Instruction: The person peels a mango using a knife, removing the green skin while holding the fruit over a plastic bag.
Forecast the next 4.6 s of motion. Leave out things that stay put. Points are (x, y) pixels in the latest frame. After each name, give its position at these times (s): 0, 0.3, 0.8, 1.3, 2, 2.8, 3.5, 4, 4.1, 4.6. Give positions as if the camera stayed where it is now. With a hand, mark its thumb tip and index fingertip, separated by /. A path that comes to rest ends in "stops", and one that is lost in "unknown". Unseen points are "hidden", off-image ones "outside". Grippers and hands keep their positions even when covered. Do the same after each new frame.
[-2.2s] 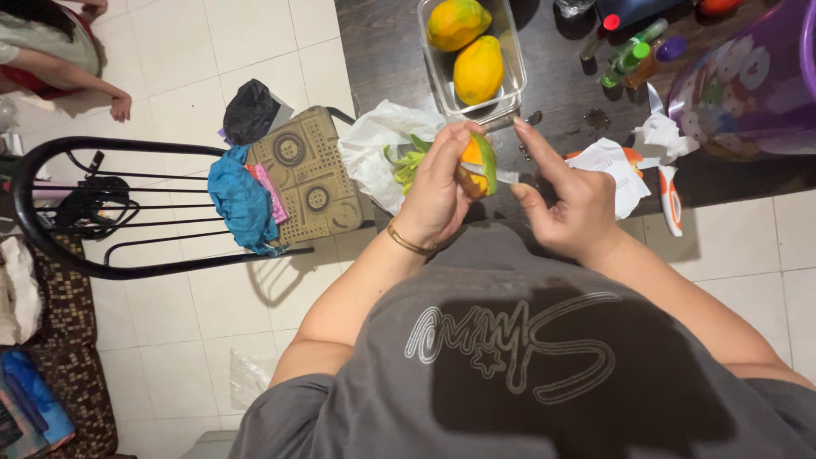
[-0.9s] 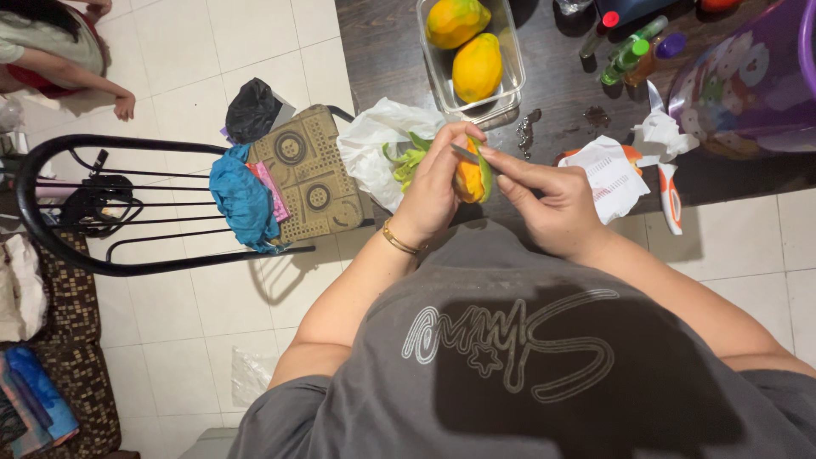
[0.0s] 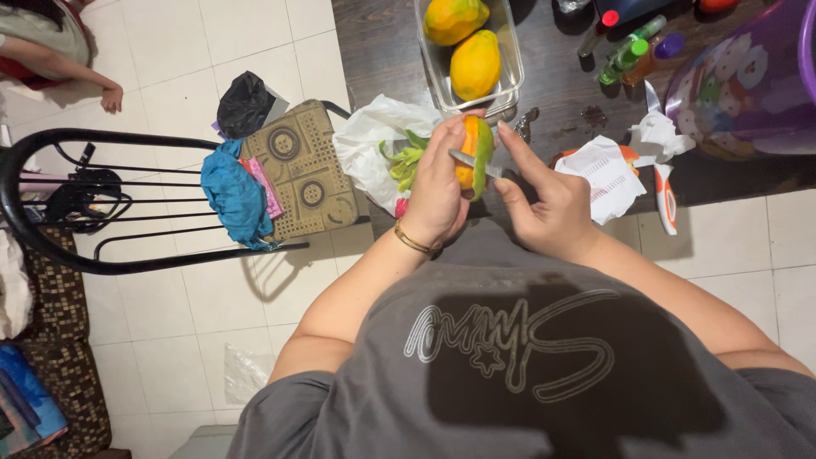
partly peeled mango: (473, 156) (473, 157) (467, 156) (467, 164) (456, 162) (459, 179) (467, 173) (463, 174) (462, 171) (463, 179)
small black-handled knife: (495, 171) (489, 168) (490, 156) (491, 155) (487, 167) (487, 165) (493, 161) (500, 176) stops
left hand: (454, 129)/(479, 114) (453, 130)/(477, 116) (451, 136)/(470, 115) (453, 148)/(475, 119) (442, 148)/(460, 116) (447, 168)/(472, 139) (460, 172)/(476, 142) (471, 179)/(473, 144) (472, 181)/(470, 143) (457, 178)/(475, 151)
right hand: (496, 181)/(506, 126) (496, 180)/(508, 119) (499, 169)/(511, 108) (499, 171)/(506, 107) (496, 183)/(501, 122) (497, 183)/(494, 132) (504, 177)/(502, 134) (507, 189)/(501, 147) (507, 189)/(501, 145) (503, 184)/(501, 140)

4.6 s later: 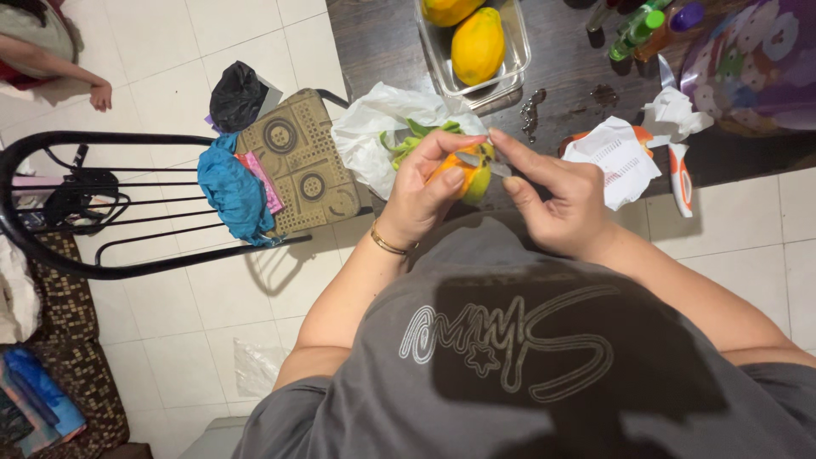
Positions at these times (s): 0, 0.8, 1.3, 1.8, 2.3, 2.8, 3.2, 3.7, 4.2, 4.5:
partly peeled mango: (462, 173) (464, 177) (454, 176) (446, 177) (400, 174) (383, 174) (381, 161) (363, 148) (395, 134) (407, 130)
small black-handled knife: (497, 168) (489, 155) (470, 157) (449, 147) (459, 127) (455, 135) (461, 108) (431, 106) (458, 110) (451, 117)
left hand: (455, 174)/(473, 143) (468, 175)/(472, 158) (441, 170)/(455, 156) (433, 173)/(447, 160) (374, 163)/(409, 151) (358, 162)/(390, 141) (359, 144)/(390, 133) (337, 134)/(369, 119) (369, 118)/(397, 102) (372, 111)/(410, 95)
right hand: (503, 178)/(499, 133) (503, 171)/(490, 146) (488, 176)/(471, 148) (476, 174)/(461, 147) (471, 148)/(457, 123) (451, 150)/(437, 115) (464, 129)/(466, 101) (422, 125)/(437, 119) (448, 129)/(449, 137) (430, 149)/(433, 117)

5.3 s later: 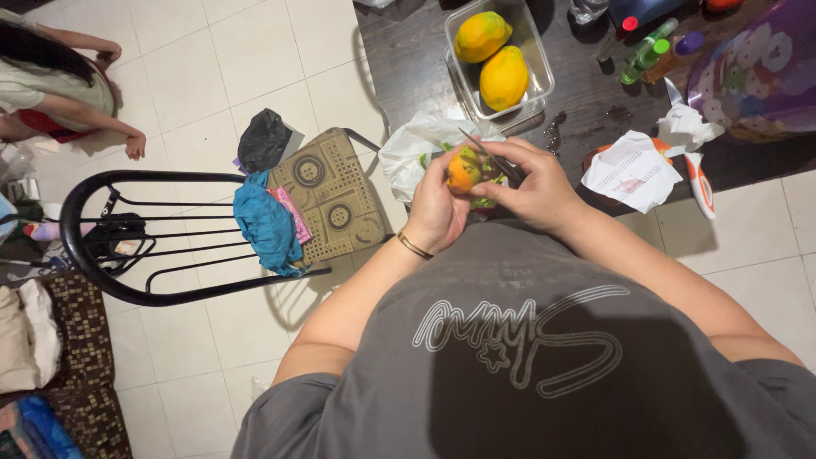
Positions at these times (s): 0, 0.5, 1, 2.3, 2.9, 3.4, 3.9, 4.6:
partly peeled mango: (463, 170) (453, 154) (452, 150) (448, 155) (453, 155) (454, 155) (456, 159) (459, 149)
small black-handled knife: (491, 156) (472, 173) (472, 168) (481, 163) (478, 167) (477, 159) (483, 166) (484, 166)
left hand: (449, 153)/(475, 140) (429, 134)/(458, 132) (426, 136)/(450, 132) (423, 133)/(448, 122) (428, 133)/(450, 123) (432, 137)/(449, 122) (435, 136)/(456, 122) (440, 134)/(462, 114)
right hand: (479, 194)/(480, 148) (482, 183)/(468, 146) (483, 178)/(464, 145) (486, 176)/(481, 121) (481, 176)/(482, 122) (483, 171)/(484, 117) (493, 178)/(488, 126) (490, 178)/(492, 122)

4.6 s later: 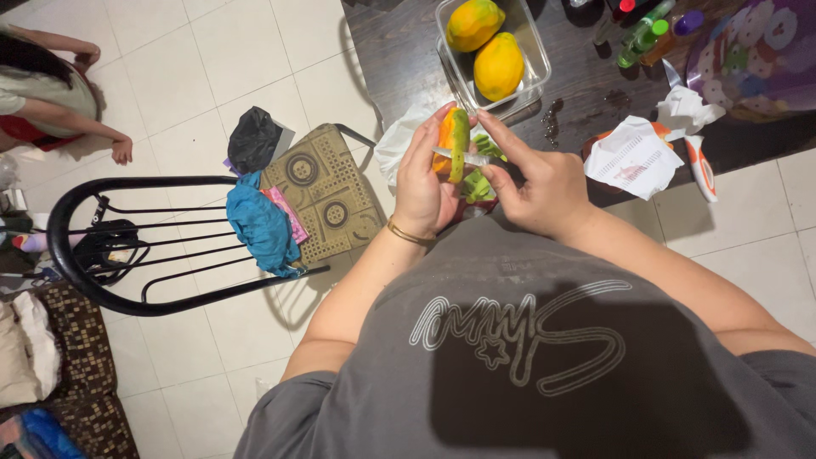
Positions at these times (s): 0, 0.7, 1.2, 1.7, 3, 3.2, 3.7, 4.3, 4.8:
partly peeled mango: (450, 143) (453, 147) (454, 150) (463, 152) (449, 157) (447, 158) (434, 166) (415, 168) (421, 157)
small black-handled knife: (477, 159) (472, 150) (481, 146) (478, 146) (466, 131) (465, 128) (468, 116) (475, 131) (446, 183)
left hand: (430, 128)/(452, 106) (436, 136)/(451, 109) (434, 137)/(453, 111) (445, 138)/(462, 111) (430, 137)/(453, 115) (427, 141)/(447, 123) (415, 151)/(442, 140) (389, 151)/(429, 144) (394, 145)/(429, 135)
right hand: (484, 171)/(483, 114) (481, 162)/(483, 100) (486, 156)/(490, 100) (487, 160)/(486, 101) (481, 147)/(465, 119) (478, 143)/(462, 116) (480, 131)/(471, 110) (485, 151)/(471, 118) (464, 196)/(444, 151)

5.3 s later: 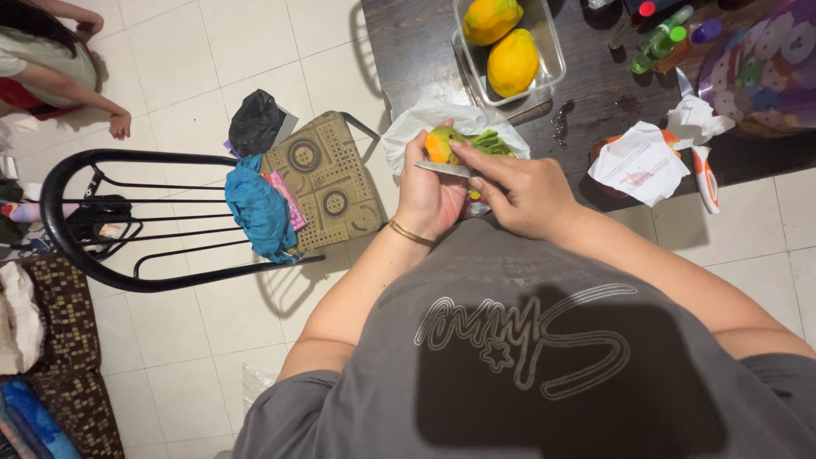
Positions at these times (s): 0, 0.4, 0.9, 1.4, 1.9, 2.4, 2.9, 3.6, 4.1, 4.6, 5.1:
partly peeled mango: (441, 147) (440, 147) (448, 148) (451, 151) (449, 151) (452, 151) (451, 146) (450, 147) (454, 150) (456, 154) (461, 156)
small black-handled knife: (460, 171) (462, 167) (462, 162) (467, 159) (466, 155) (466, 153) (472, 148) (477, 153) (475, 150) stops
left hand: (423, 134)/(454, 123) (421, 132)/(453, 129) (431, 133)/(459, 132) (431, 129)/(459, 129) (427, 131)/(457, 124) (434, 128)/(462, 121) (434, 133)/(458, 119) (433, 129)/(460, 116) (444, 141)/(466, 127) stops
right hand: (475, 183)/(453, 146) (478, 178)/(453, 144) (477, 176)/(458, 146) (477, 170)/(461, 140) (478, 167)/(462, 137) (479, 167)/(465, 138) (488, 164)/(478, 116) (498, 168)/(489, 113) (493, 168)/(487, 111) (496, 166)/(482, 116) (495, 161)/(482, 110)

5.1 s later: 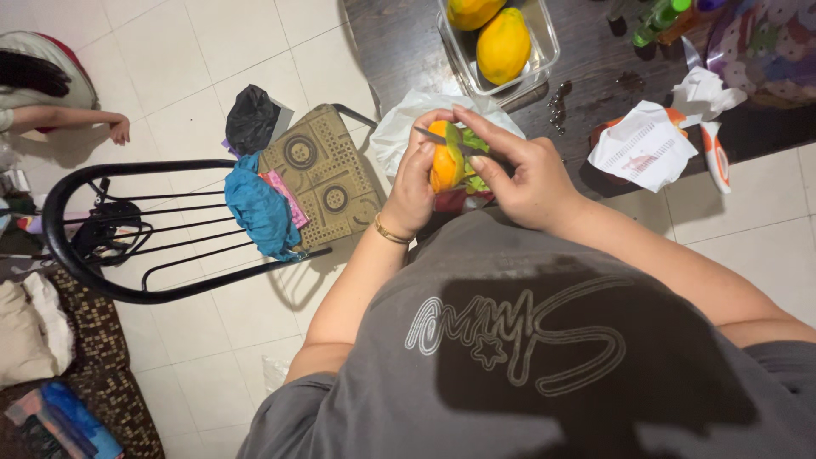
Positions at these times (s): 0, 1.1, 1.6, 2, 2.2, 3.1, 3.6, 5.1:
partly peeled mango: (445, 156) (441, 140) (444, 144) (443, 149) (439, 154) (414, 157) (414, 153) (428, 144)
small black-handled knife: (458, 147) (464, 146) (459, 134) (458, 128) (457, 130) (476, 122) (469, 148) (453, 152)
left hand: (428, 145)/(451, 117) (426, 141)/(441, 101) (432, 144)/(448, 108) (432, 150)/(443, 111) (430, 154)/(440, 115) (391, 148)/(413, 122) (389, 139)/(417, 123) (406, 130)/(435, 109)
right hand: (478, 161)/(460, 110) (480, 162)/(478, 95) (474, 153)/(471, 91) (470, 145)/(457, 104) (472, 147)/(454, 113) (486, 141)/(472, 116) (474, 156)/(461, 102) (469, 168)/(456, 108)

